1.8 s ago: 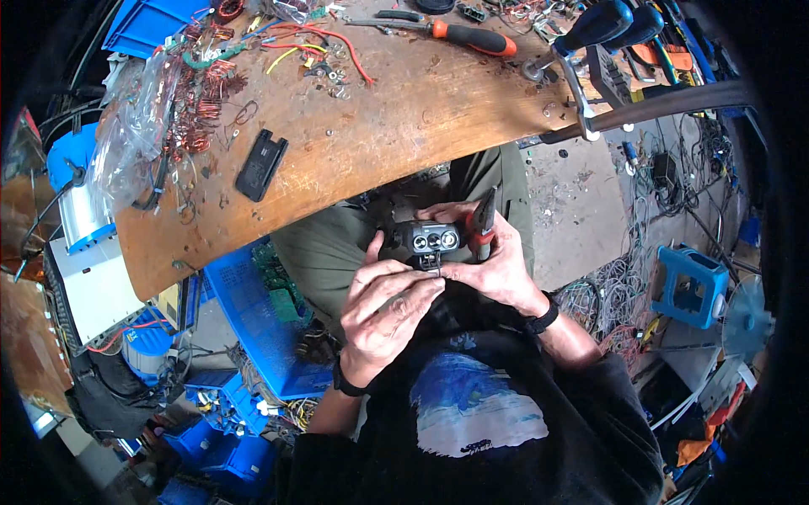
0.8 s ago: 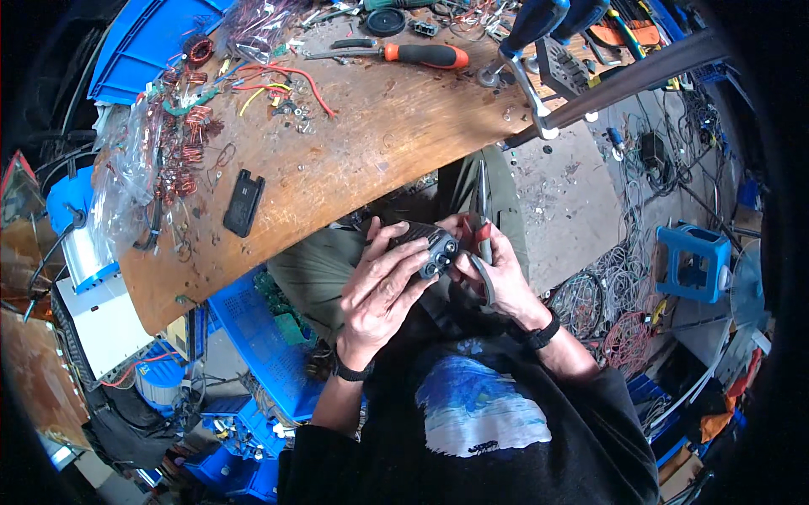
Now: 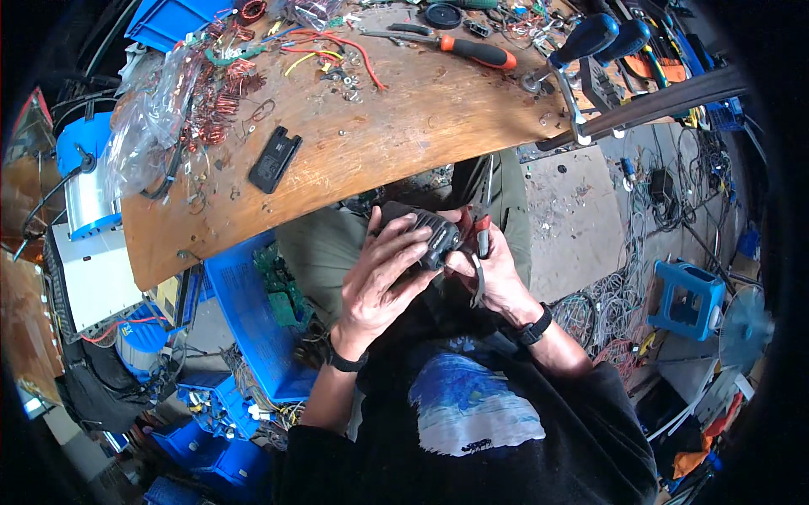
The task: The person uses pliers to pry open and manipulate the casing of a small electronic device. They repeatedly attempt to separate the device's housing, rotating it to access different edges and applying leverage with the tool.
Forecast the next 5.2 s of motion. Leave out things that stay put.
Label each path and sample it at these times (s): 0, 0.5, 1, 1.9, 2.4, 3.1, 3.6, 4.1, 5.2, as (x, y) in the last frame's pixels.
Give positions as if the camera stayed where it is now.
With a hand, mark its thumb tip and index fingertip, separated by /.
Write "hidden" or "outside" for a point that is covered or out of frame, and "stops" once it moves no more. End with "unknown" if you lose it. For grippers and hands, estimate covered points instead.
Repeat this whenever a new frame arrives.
black walkie-talkie body: (422, 232) (416, 240) (428, 233) (422, 243) (425, 240) (421, 247) (417, 244) (382, 236) (403, 250)
red-handled needle-nose pliers: (480, 220) (482, 212) (469, 209) (473, 208) (478, 207) (461, 219) (463, 221) (485, 241) (444, 247)
left hand: (433, 275)/(422, 244) (404, 264)/(398, 245) (400, 246)/(396, 234) (379, 228)/(384, 223) (380, 236)/(379, 225) (382, 226)/(394, 212) (386, 219)/(390, 201) (371, 231)/(389, 214) (379, 230)/(405, 220)
right hand: (441, 252)/(442, 223) (469, 245)/(446, 213) (457, 221)/(444, 220) (460, 214)/(447, 223) (464, 216)/(449, 225) (457, 222)/(422, 243) (455, 226)/(417, 238) (479, 293)/(480, 259) (458, 278)/(452, 248)

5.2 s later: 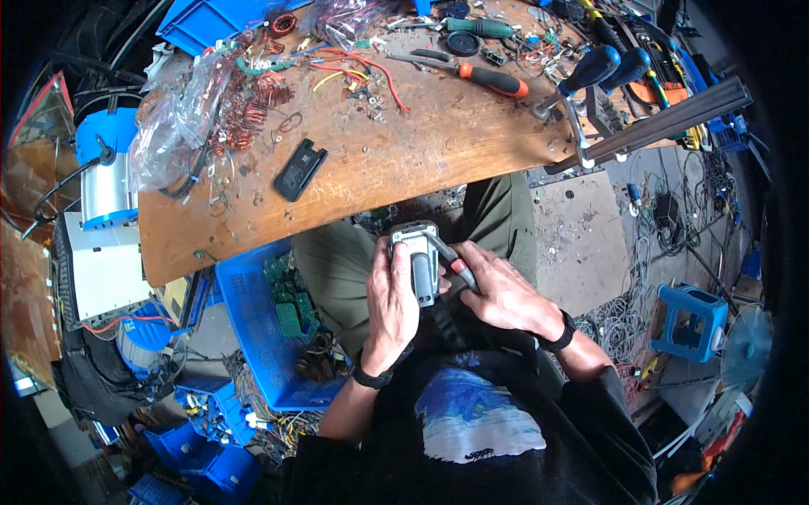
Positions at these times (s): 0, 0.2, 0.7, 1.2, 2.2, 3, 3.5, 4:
black walkie-talkie body: (417, 263) (418, 267) (409, 297) (414, 283) (419, 296) (424, 289) stops
red-handled needle-nose pliers: (455, 263) (456, 265) (461, 289) (467, 277) (473, 292) (491, 260) (495, 265) (497, 272)
left hand: (396, 242)/(420, 235) (403, 246)/(427, 245) (404, 279)/(435, 300) (414, 259)/(436, 285) (416, 283)/(445, 306) (433, 284)/(437, 296) (443, 288)/(439, 298) (444, 300)/(432, 279)
right hand: (467, 292)/(462, 263) (465, 289)/(464, 264) (477, 314)/(466, 285) (481, 311)/(471, 278) (488, 320)/(479, 289) (515, 283)/(502, 246) (515, 275)/(504, 249) (510, 279)/(503, 251)

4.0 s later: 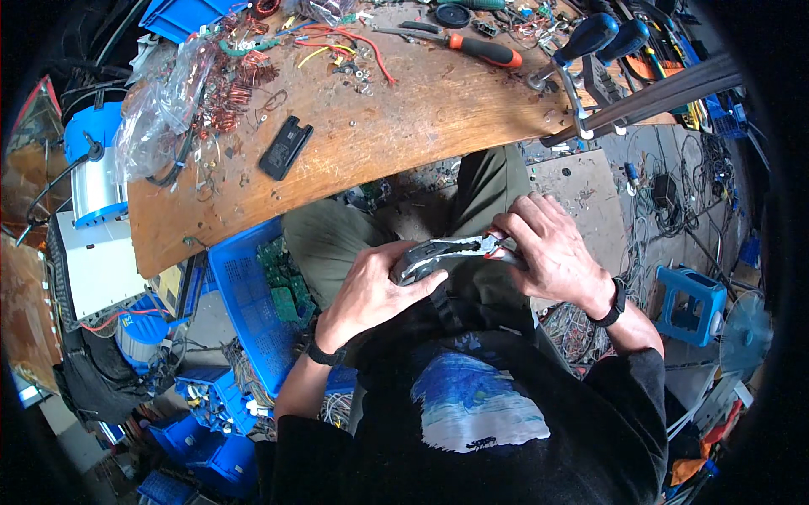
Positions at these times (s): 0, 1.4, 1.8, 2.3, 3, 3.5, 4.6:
black walkie-talkie body: (416, 263) (411, 265) (409, 265) (415, 266) (413, 257) (418, 268) (412, 286)
red-handled needle-nose pliers: (493, 247) (499, 254) (497, 250) (497, 251) (494, 240) (495, 241) (496, 271)
left hand: (439, 277)/(426, 256) (418, 262)/(416, 234) (420, 268)/(416, 239) (433, 270)/(421, 247) (434, 262)/(417, 242) (439, 277)/(425, 268) (433, 290)/(425, 271)
right hand: (507, 255)/(499, 225) (519, 255)/(512, 233) (526, 247)/(510, 224) (520, 249)/(513, 224) (518, 240)/(510, 215) (519, 244)/(511, 219) (516, 273)/(513, 245)

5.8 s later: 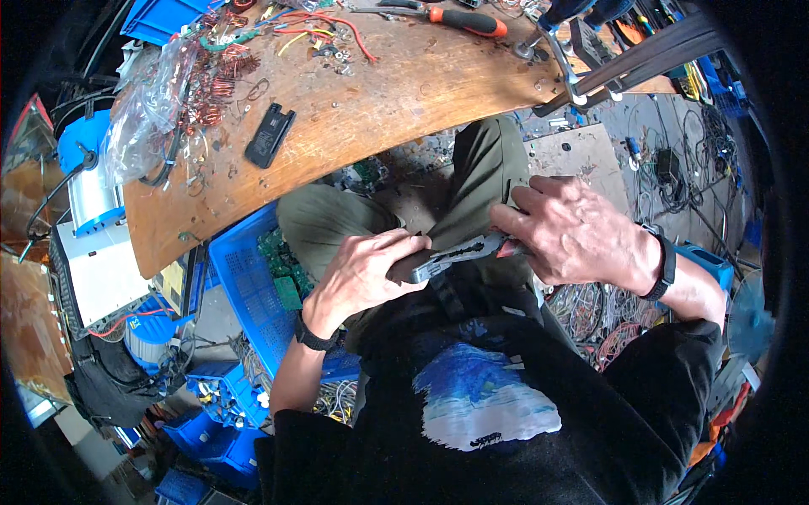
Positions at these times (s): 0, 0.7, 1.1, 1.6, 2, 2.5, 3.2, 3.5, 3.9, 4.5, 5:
black walkie-talkie body: (415, 266) (432, 245) (419, 232) (416, 232) (418, 234) (426, 241) (393, 128) (391, 111) (398, 109) (400, 108) (399, 132)
red-handled needle-nose pliers: (498, 245) (488, 193) (489, 185) (464, 188) (462, 192) (478, 197) (494, 156) (489, 131) (479, 100) (474, 91) (473, 126)
left hand: (422, 279)/(427, 242) (427, 261)/(413, 225) (421, 252)/(409, 214) (373, 208)/(395, 207) (374, 204)/(395, 210) (387, 228)/(400, 219) (378, 145)/(359, 119) (373, 120)/(367, 101) (399, 117)/(372, 98) (404, 117)/(375, 98) (389, 109)/(370, 98)
right hand: (524, 248)/(509, 216) (481, 239)/(474, 212) (464, 209)/(456, 214) (451, 201)/(440, 225) (442, 209)/(440, 218) (439, 215)/(444, 215) (487, 198)/(488, 171) (511, 146)/(515, 124) (509, 103)/(499, 77) (514, 98)/(490, 67) (496, 143)/(499, 120)

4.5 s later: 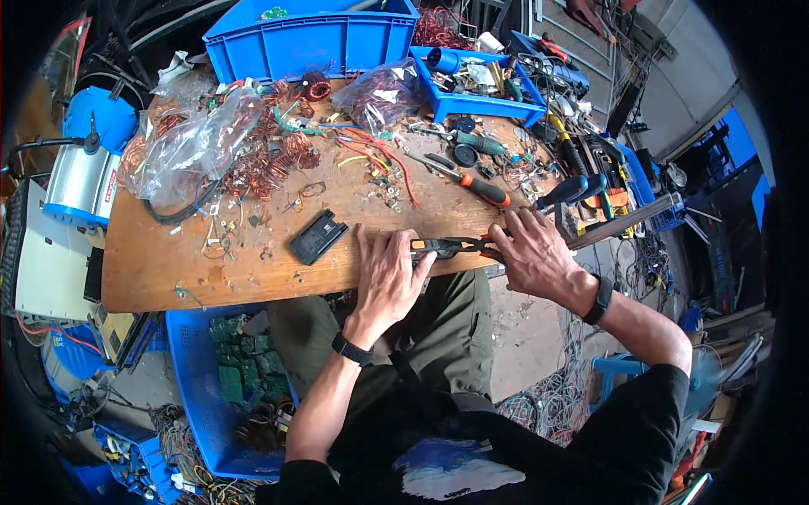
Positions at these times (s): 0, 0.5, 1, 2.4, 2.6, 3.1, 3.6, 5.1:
black walkie-talkie body: (430, 249) (425, 267) (428, 264) (432, 266) (434, 266) (433, 267) (427, 265) (431, 257)
red-handled needle-nose pliers: (485, 246) (477, 271) (483, 272) (468, 256) (464, 256) (470, 246) (478, 259) (456, 220)
left hand: (432, 256)/(412, 235) (423, 247)/(409, 234) (413, 233)/(407, 221) (419, 238)/(419, 232) (421, 238)/(421, 232) (423, 238)/(418, 227) (414, 235)/(411, 220) (416, 231)/(413, 223)
right hand: (511, 255)/(500, 231) (492, 285)/(495, 269) (499, 287)/(500, 269) (499, 279)/(499, 267) (488, 277)/(494, 270) (493, 250)/(495, 243) (508, 269)/(494, 238) (480, 218)/(467, 212)

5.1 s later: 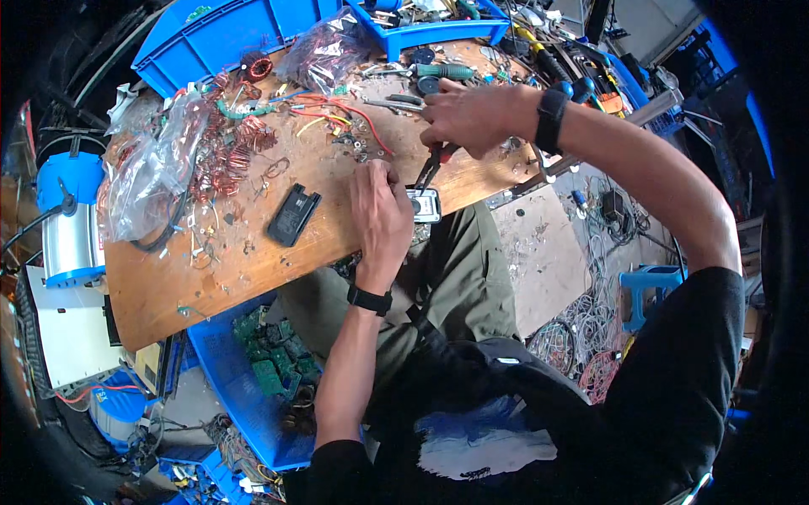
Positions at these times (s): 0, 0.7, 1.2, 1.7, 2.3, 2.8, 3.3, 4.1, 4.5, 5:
red-handled needle-nose pliers: (436, 159) (450, 179) (457, 185) (446, 188) (451, 187) (440, 164) (439, 159) (449, 183) (443, 165) (440, 162)
right hand: (462, 150)/(446, 148) (492, 188)/(455, 156) (501, 192)/(475, 180) (489, 198)/(493, 190) (476, 191)/(486, 191) (459, 147)/(468, 143) (457, 152)/(469, 139) (450, 192)/(480, 178) (453, 180)/(479, 162) (449, 173)/(467, 146)

